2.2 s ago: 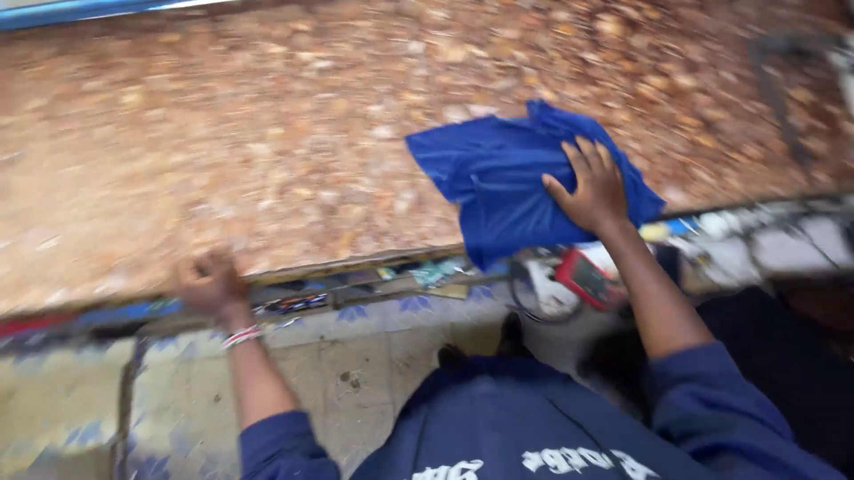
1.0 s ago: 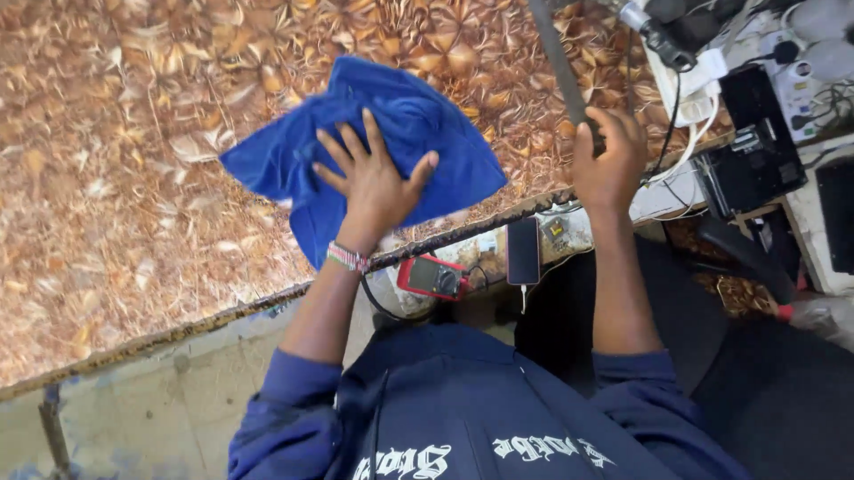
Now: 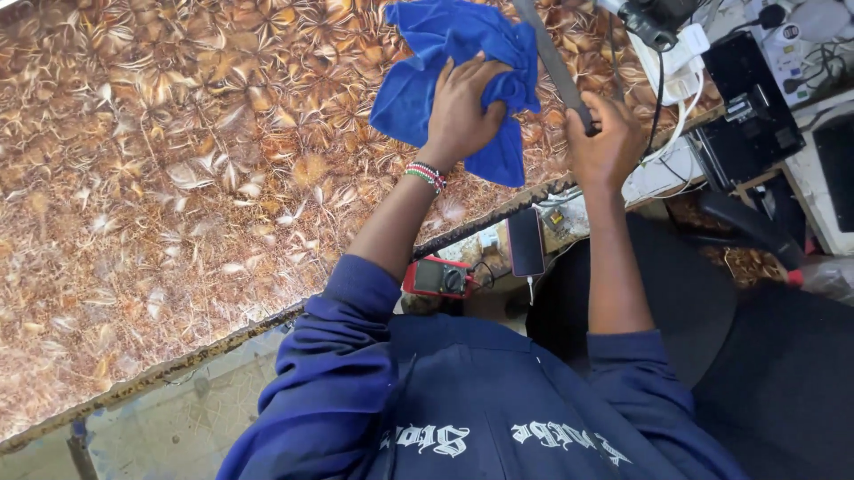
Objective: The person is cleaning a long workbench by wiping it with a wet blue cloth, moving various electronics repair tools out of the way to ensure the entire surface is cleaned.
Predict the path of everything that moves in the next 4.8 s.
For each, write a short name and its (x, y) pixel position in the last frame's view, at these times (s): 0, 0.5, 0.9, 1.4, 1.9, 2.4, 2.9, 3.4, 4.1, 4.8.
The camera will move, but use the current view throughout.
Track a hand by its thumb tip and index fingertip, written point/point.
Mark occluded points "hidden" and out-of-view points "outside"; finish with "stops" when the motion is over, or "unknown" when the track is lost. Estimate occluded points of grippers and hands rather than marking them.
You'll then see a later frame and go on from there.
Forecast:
blue cloth: (456, 87) (463, 79) (496, 106) (460, 223) (350, 148) (343, 53) outside outside outside outside
long flat metal file: (556, 67) (555, 53) (568, 56) (582, 97) (571, 76) (555, 34) (552, 54) (534, 60) (605, 33) (609, 8)
left hand: (497, 106)/(510, 69) (531, 84)/(524, 52) (551, 122)/(550, 96) (430, 175)/(449, 184) (422, 195)/(391, 136) (405, 34)/outside outside outside outside outside
right hand: (572, 111)/(580, 98) (595, 102)/(591, 91) (601, 99)/(594, 89) (600, 94)/(590, 94) (600, 101)/(593, 91) (594, 98)/(592, 90) (568, 107)/(586, 97) (573, 107)/(579, 111) (623, 111)/(614, 117) (615, 105)/(614, 119)

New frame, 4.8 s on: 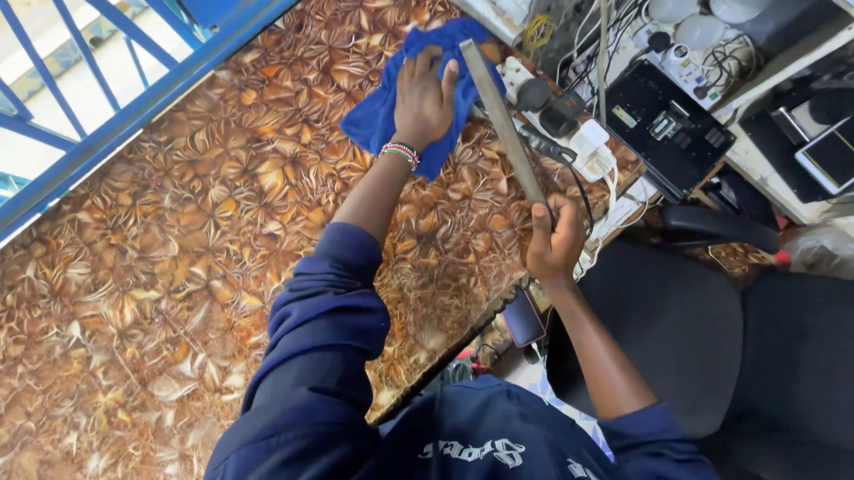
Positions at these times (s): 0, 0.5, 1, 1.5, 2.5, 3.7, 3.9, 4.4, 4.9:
blue cloth: (420, 96) (381, 157) (306, 333) (291, 398) (292, 395) (295, 342) (299, 361) (391, 319) (386, 330)
long flat metal file: (504, 127) (481, 143) (419, 193) (343, 240) (369, 229) (294, 189) (283, 187) stops
left hand: (451, 69)/(444, 59) (423, 144)/(395, 114) (349, 318)/(306, 292) (326, 377)/(283, 353) (327, 372)/(281, 350) (330, 309)/(278, 291) (359, 331)/(300, 304) (464, 306)/(411, 268) (451, 326)/(410, 292)
right hand: (540, 209)/(546, 213) (526, 213)/(534, 208) (472, 225)/(487, 220) (403, 259)/(413, 250) (384, 192)/(385, 186) (367, 285)/(366, 235) (470, 291)/(457, 262) (473, 300)/(461, 265) (482, 268)/(476, 245)

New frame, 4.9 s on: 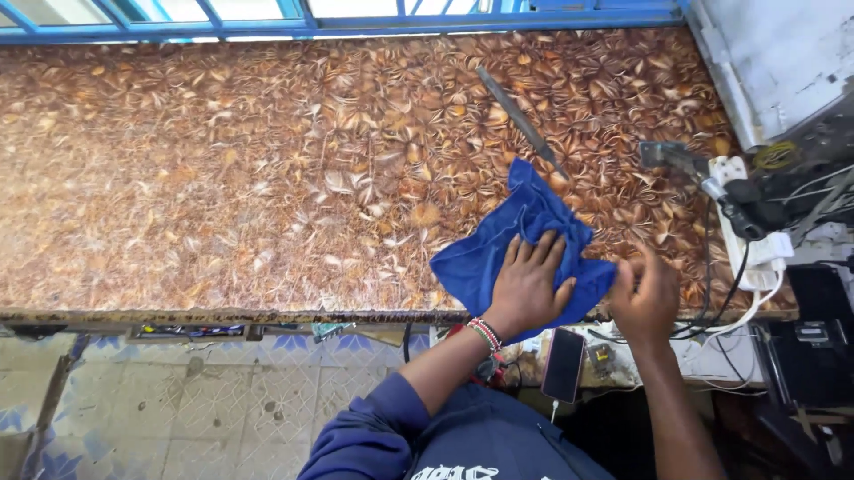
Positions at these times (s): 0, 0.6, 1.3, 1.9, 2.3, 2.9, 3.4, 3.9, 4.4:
blue cloth: (523, 251) (530, 262) (535, 263) (527, 255) (526, 258) (529, 258) (536, 259) (548, 265) (571, 261)
left hand: (575, 282)/(563, 238) (588, 304)/(582, 255) (589, 303)/(585, 254) (571, 281)/(555, 236) (572, 283)/(552, 237) (580, 283)/(560, 234) (582, 315)/(582, 253) (580, 329)/(601, 280) (623, 313)/(628, 250)
right hand: (626, 266)/(636, 246) (647, 294)/(642, 284) (664, 259)/(646, 253) (632, 267)/(630, 252) (600, 260)/(613, 237) (823, 307)/(819, 293) (739, 289)/(764, 274) unknown

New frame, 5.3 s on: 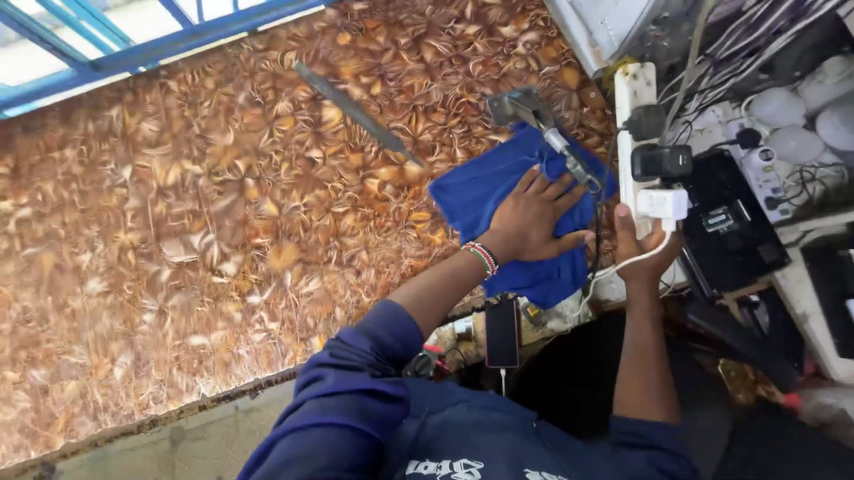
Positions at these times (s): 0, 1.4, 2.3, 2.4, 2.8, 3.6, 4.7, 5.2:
blue cloth: (520, 213) (549, 221) (492, 217) (483, 200) (483, 132) (500, 133) (507, 105) (511, 100)
left hand: (592, 240)/(584, 186) (593, 250)/(605, 210) (512, 202)/(518, 177) (505, 179)/(506, 153) (504, 84)/(504, 104) (527, 86)/(514, 116) (548, 84)/(565, 78) (566, 78)/(575, 69)
right hand: (619, 209)/(659, 195) (635, 208)/(645, 196) (636, 204)/(653, 192) (634, 208)/(646, 197) (629, 208)/(646, 193) (626, 204)/(647, 193) (621, 208)/(641, 200) (615, 215)/(660, 200)

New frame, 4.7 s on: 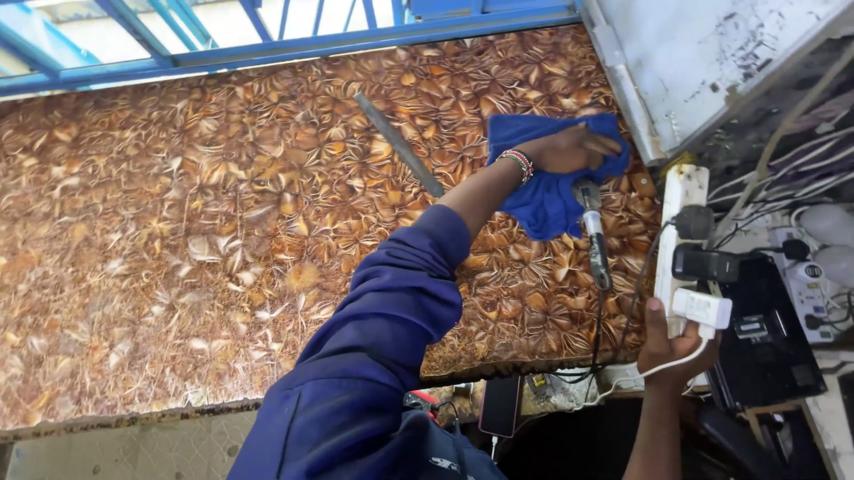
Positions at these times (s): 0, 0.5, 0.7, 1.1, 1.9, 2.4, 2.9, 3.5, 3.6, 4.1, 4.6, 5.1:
blue cloth: (554, 171) (559, 168) (546, 143) (519, 120) (566, 279) (591, 297) (515, 258) (500, 157) (504, 157) (514, 185) (521, 180) (515, 165)
white power strip with plugs: (685, 251) (683, 248) (677, 249) (680, 242) (695, 250) (717, 254) (679, 251) (660, 254) (664, 250) (658, 252) (655, 257) (653, 258)
left hand: (598, 160)/(616, 156) (620, 159)/(629, 152) (605, 131)/(608, 108) (564, 95)/(554, 73) (634, 299)/(623, 245) (621, 330)/(666, 324) (548, 261)/(563, 232) (561, 129)/(541, 105) (562, 125)/(553, 107) (552, 203)/(563, 147) (547, 177)/(571, 142) (555, 160)/(561, 128)
right hand: (655, 300)/(677, 296) (646, 305)/(698, 299) (652, 298)/(679, 294) (653, 295)/(673, 291) (673, 318)/(678, 301) (703, 322)/(707, 294) (667, 307)/(678, 294) (645, 299)/(687, 280) (647, 299)/(688, 280) (641, 296)/(683, 280) (636, 298)/(679, 292) (638, 301)/(681, 291)

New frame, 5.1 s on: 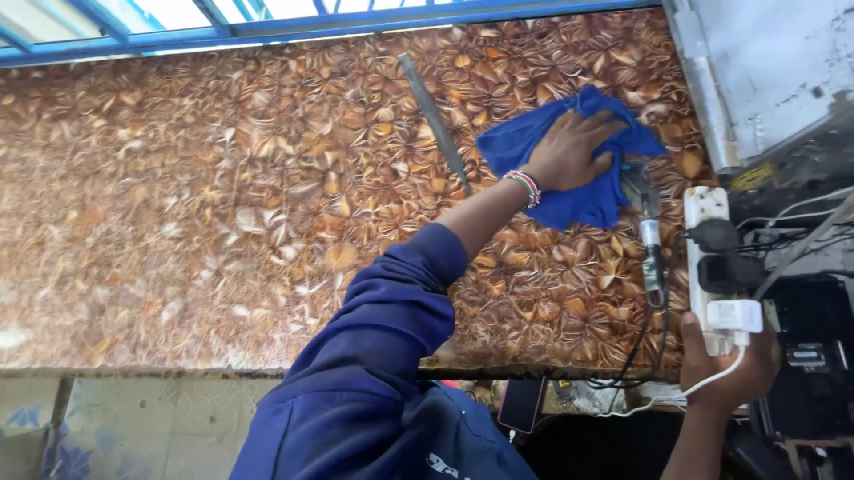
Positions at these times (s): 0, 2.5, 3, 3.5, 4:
blue cloth: (567, 157) (268, 247) (274, 232) stops
long flat metal file: (434, 120) (434, 120) (428, 118) (454, 182) (518, 249)
white power strip with plugs: (713, 269) (652, 288) stops
left hand: (612, 155)/(623, 120) (283, 229)/(254, 199) (285, 209)/(259, 185) stops
right hand: (688, 314)/(739, 308) (652, 302)/(650, 268) (406, 233)/(428, 198) (431, 264)/(459, 222) (478, 302)/(527, 273)

